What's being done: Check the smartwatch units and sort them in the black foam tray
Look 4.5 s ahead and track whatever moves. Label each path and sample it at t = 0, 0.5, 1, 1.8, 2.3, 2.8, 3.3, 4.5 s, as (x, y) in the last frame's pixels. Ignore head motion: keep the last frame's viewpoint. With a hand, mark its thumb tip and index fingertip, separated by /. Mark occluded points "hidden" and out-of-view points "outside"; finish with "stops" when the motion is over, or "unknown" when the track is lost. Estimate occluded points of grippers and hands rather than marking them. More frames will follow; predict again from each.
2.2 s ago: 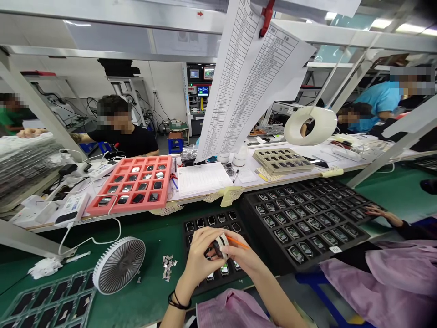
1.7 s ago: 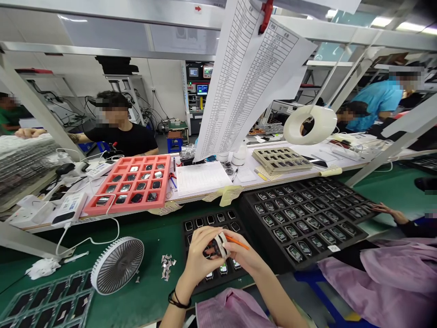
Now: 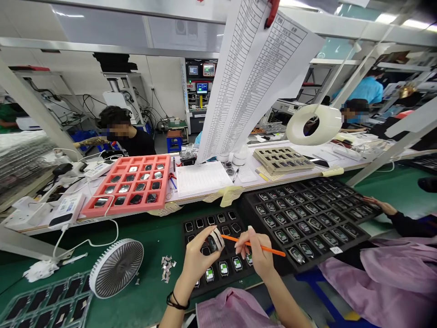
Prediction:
orange plastic stick: (254, 246) (249, 244) (251, 229) (247, 236) (247, 233) (244, 234) (232, 236) (234, 235)
silver smartwatch unit: (214, 241) (213, 239) (220, 241) (220, 249) stops
silver smartwatch unit: (219, 238) (218, 236) (225, 237) (230, 245) (230, 245) (230, 245) hidden hidden
silver smartwatch unit: hidden hidden hidden (242, 241) (242, 241) (240, 241) (225, 239) (222, 240)
silver smartwatch unit: (196, 282) (196, 282) (196, 282) (196, 282) (196, 282) (196, 282) (199, 281) (200, 244)
left hand: (214, 247)/(217, 227) (213, 245)/(215, 226) (224, 243)/(223, 230) (214, 248)/(215, 244) (197, 265)/(200, 264) (195, 284)/(195, 269) (194, 296)/(203, 276) (197, 245)/(199, 234)
right hand: (249, 231)/(233, 249) (244, 230)/(229, 249) (246, 217)/(239, 230) (244, 236)/(242, 236) (243, 234)/(240, 237) (239, 234)/(238, 238) (225, 239)/(222, 232) (224, 240)/(219, 230)

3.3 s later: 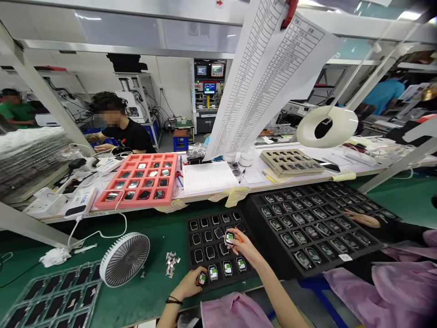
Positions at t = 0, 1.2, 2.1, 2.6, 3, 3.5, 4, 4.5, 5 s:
silver smartwatch unit: (202, 278) (205, 241) (205, 244) (206, 244) (204, 241) (205, 241) (207, 243) (210, 239) (213, 246)
left hand: (197, 291)/(206, 273) (204, 241)/(205, 231) (203, 242)/(207, 233) (203, 242)/(208, 232) (206, 243)/(205, 230) (205, 241)/(206, 230) (204, 240)/(209, 233) (210, 243)/(208, 228) (213, 241)/(216, 236)

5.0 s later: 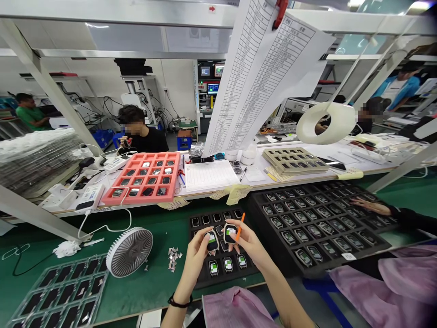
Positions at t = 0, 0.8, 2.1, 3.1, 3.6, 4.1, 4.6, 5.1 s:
orange plastic stick: (240, 228) (242, 228) (236, 225) (236, 228) (238, 228) (238, 228) (231, 232) (225, 235)
silver smartwatch unit: (230, 233) (232, 233) (228, 232) (229, 237) (231, 236) (231, 235) (223, 238) (218, 242)
left hand: (211, 234)/(214, 230) (212, 231)/(216, 228) (212, 235)/(211, 227) (208, 235)/(211, 231) (210, 237)/(211, 226) (210, 235)/(211, 227) (217, 248)/(217, 230) (212, 253)/(219, 235)
right hand: (231, 232)/(226, 222) (234, 228)/(228, 221) (225, 230)/(221, 222) (225, 227)/(222, 228) (229, 226)/(224, 225) (231, 224)/(225, 224) (223, 228)/(217, 228) (215, 239)/(210, 231)

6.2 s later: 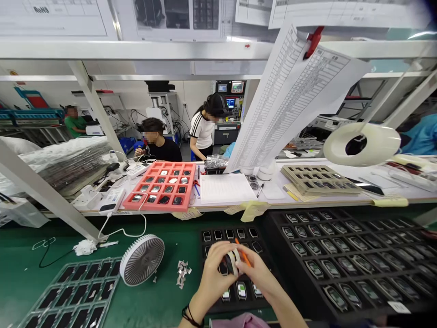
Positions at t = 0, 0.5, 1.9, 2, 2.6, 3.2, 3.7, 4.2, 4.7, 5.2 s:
orange plastic stick: (244, 255) (266, 263) (275, 270) (274, 268) (270, 259) (269, 258) (268, 257) (257, 263) (268, 258) (271, 258)
silver smartwatch unit: (236, 261) (232, 257) (239, 261) (238, 259) (236, 256) (236, 253) (235, 252) (241, 260) (264, 257) (264, 261)
silver smartwatch unit: (230, 263) (232, 262) (244, 262) (243, 260) (236, 253) (241, 244) (240, 244) (242, 252) (219, 272) (219, 282)
left hand: (235, 266)/(236, 248) (232, 266)/(229, 245) (234, 270)/(237, 248) (234, 269)/(236, 247) (234, 266)/(234, 247) (237, 261)/(237, 241) (239, 259)/(236, 242) (238, 271)/(240, 253) (213, 287)/(219, 275) (211, 298)/(222, 284)
right hand: (237, 259)/(230, 244) (270, 252)/(252, 266) (267, 257)/(247, 270) (266, 256)/(247, 269) (262, 249)/(248, 261) (262, 245)/(247, 258) (259, 246)/(245, 258) (245, 251)/(245, 259) (260, 250)/(266, 257) (265, 255)/(268, 260)

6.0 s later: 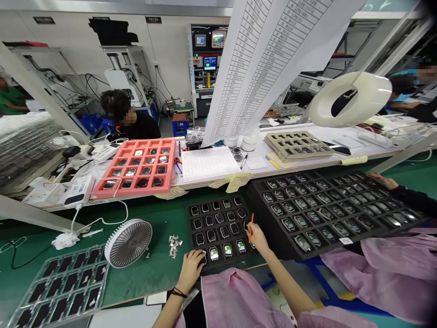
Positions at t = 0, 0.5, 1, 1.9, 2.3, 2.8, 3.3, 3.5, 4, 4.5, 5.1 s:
orange plastic stick: (251, 228) (232, 246) (227, 243) (239, 223) (242, 227) (241, 230) (245, 228) (245, 228) (242, 230) (245, 229) (248, 231)
silver smartwatch unit: (214, 253) (214, 253) (217, 253) (213, 227) (210, 233) (210, 233) (211, 233) (211, 235) (209, 231) (212, 234) (216, 231)
silver smartwatch unit: (227, 250) (227, 250) (225, 246) (227, 222) (226, 231) (225, 231) (228, 231) (229, 229) (225, 229) (229, 229) (233, 229)
left hand: (202, 262)/(207, 254) (216, 252)/(215, 248) (216, 249)/(219, 251) (213, 225)/(214, 218) (210, 231)/(212, 222) (209, 231)/(211, 220) (212, 236)/(213, 220) (216, 246)/(212, 219) (214, 236)/(210, 220) (212, 233)/(214, 222) (217, 236)/(216, 219)
right hand: (246, 230)/(248, 233) (229, 246)/(226, 246) (227, 240)/(221, 242) (228, 224)/(227, 214) (229, 223)/(225, 222) (229, 229)/(224, 221) (231, 228)/(228, 221) (230, 239)/(228, 218) (226, 236)/(225, 219) (231, 231)/(228, 220) (235, 230)/(231, 220)

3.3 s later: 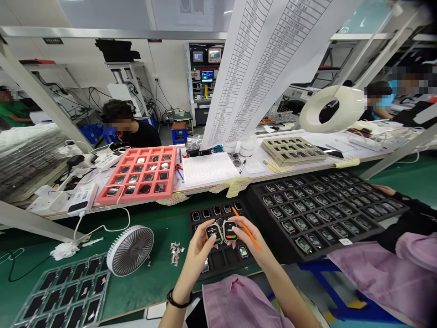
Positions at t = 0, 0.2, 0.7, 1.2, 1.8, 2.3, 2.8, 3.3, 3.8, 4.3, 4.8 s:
silver smartwatch unit: (214, 234) (214, 236) (212, 232) (214, 235) (219, 232) (217, 237) (219, 238) (218, 235) (218, 235) (219, 242) (221, 237)
silver smartwatch unit: (230, 231) (231, 229) (227, 229) (230, 229) (234, 229) (236, 231) (238, 231) (238, 229) (237, 229) (243, 237) (239, 234)
left hand: (215, 236)/(215, 222) (219, 246)/(215, 220) (217, 236)/(213, 222) (215, 233)/(217, 224) (220, 236)/(218, 221) (217, 232)/(219, 226) (216, 230)/(220, 227) (220, 233)/(219, 225) (225, 238)/(220, 224) (223, 232)/(223, 233) (226, 238)/(222, 228)
right hand: (233, 228)/(229, 222) (232, 239)/(230, 219) (229, 237)/(227, 220) (233, 231)/(229, 221) (236, 230)/(232, 221) (237, 227)/(233, 222) (240, 224)/(234, 223) (238, 228)/(235, 221) (236, 235)/(234, 222) (238, 228)/(237, 228) (236, 240)/(234, 225)

